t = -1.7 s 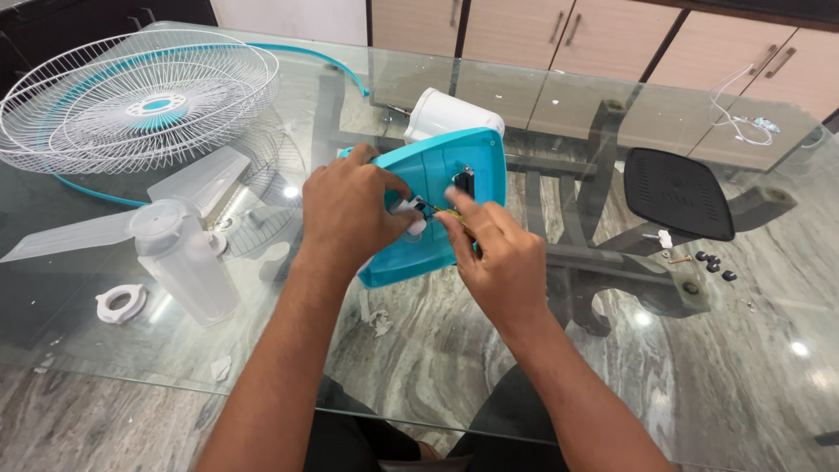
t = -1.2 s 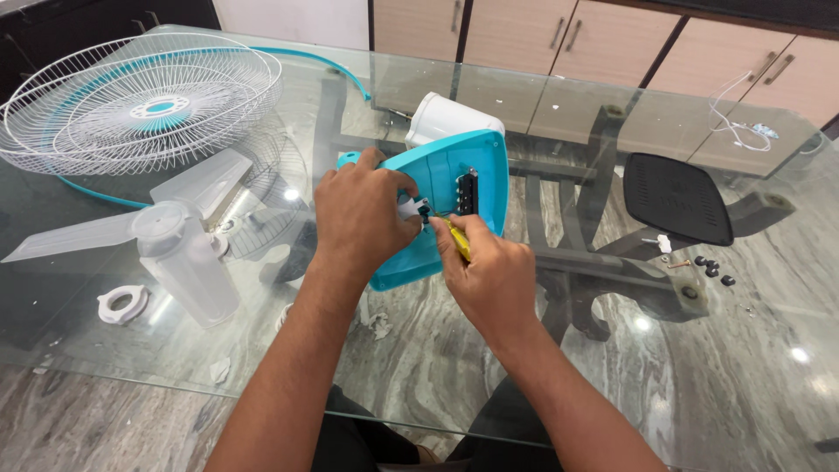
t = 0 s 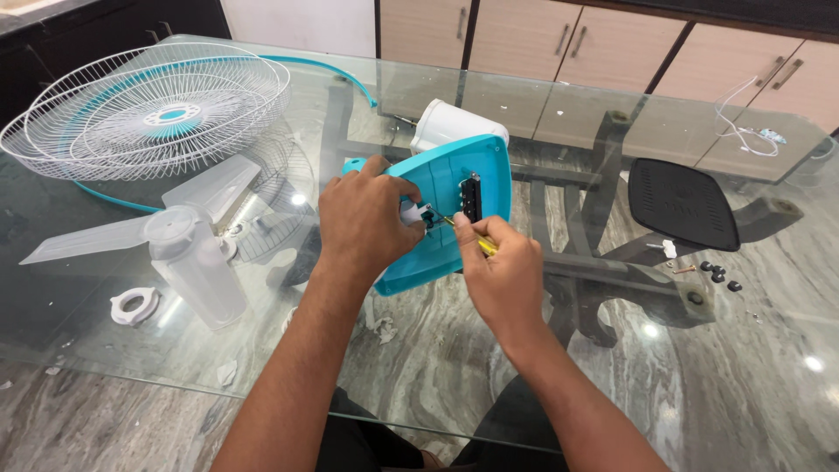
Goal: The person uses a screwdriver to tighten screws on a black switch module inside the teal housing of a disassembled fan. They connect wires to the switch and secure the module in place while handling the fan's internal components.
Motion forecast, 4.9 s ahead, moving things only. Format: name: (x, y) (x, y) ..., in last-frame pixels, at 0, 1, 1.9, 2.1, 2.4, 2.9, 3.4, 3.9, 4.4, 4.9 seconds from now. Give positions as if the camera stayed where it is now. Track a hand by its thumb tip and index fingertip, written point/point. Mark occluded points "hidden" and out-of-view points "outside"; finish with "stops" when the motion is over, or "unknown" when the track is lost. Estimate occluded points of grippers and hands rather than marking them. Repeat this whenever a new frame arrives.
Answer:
yellow-handled screwdriver: (475, 237) (465, 238) (473, 239) (463, 242) (455, 227) (472, 235) stops
right hand: (455, 221)/(463, 239) (446, 227)/(460, 233) (458, 221)/(464, 228) (446, 236)/(460, 229) (454, 226)/(452, 244) (457, 231)/(462, 218) (456, 231)/(461, 223) stops

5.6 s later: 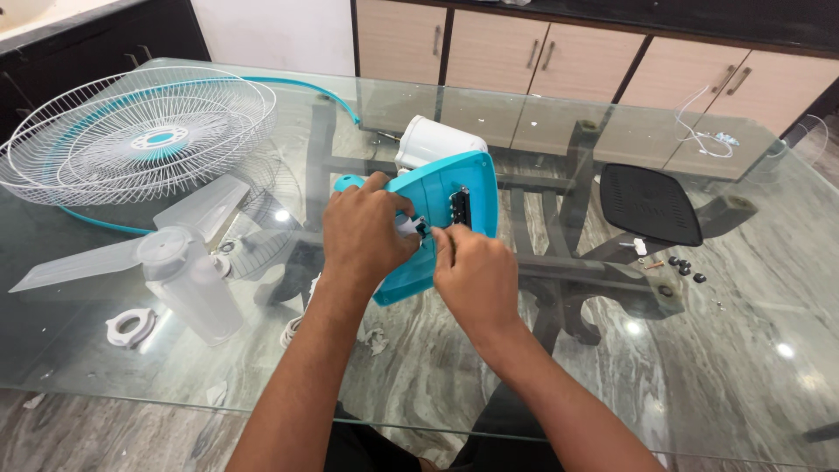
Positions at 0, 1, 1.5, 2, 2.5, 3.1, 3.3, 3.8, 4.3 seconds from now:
yellow-handled screwdriver: (438, 233) (447, 239) (444, 246) (439, 240) (434, 237) (445, 236) (442, 235) (439, 234) (496, 219)
left hand: (406, 242)/(406, 216) (400, 240)/(406, 215) (401, 244)/(405, 218) (401, 241)/(406, 216) (401, 241)/(406, 215) (399, 241)/(406, 217) (400, 241)/(406, 216) (400, 238)/(406, 215) (388, 241)/(378, 213)
right hand: (435, 229)/(444, 244) (434, 242)/(446, 240) (424, 251)/(442, 235) (437, 232)/(445, 237) (429, 236)/(440, 250) (436, 237)/(435, 225) (437, 231)/(439, 237) (435, 234)/(443, 239) (491, 219)/(486, 229)

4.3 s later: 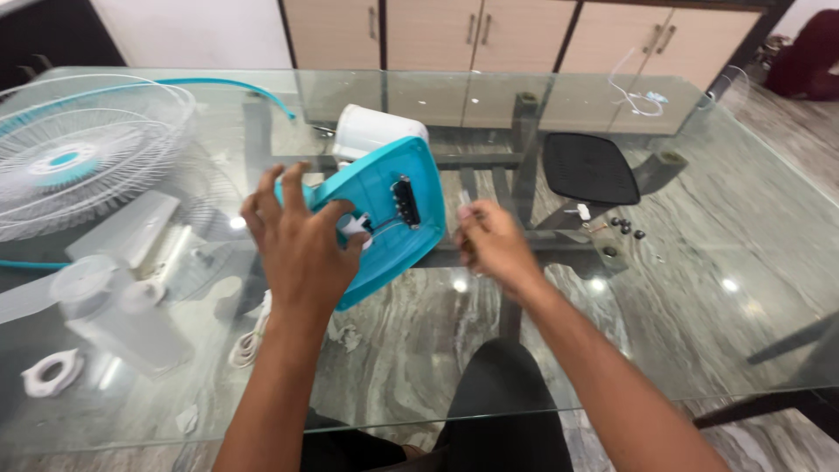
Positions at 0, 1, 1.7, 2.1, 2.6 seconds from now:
yellow-handled screwdriver: (468, 214) (606, 171) (682, 190) (638, 186) (663, 179)
black base cover plate: (589, 168) (539, 146) (603, 168) (549, 182) (548, 173)
left hand: (363, 242)/(351, 216) (494, 287)/(487, 269) (357, 263)/(292, 244) (440, 276)/(410, 256) (476, 271)/(468, 244)
right hand: (463, 214)/(460, 223) (584, 179)/(599, 185) (660, 197)/(661, 199) (607, 177)/(610, 185) (641, 168)/(626, 163)

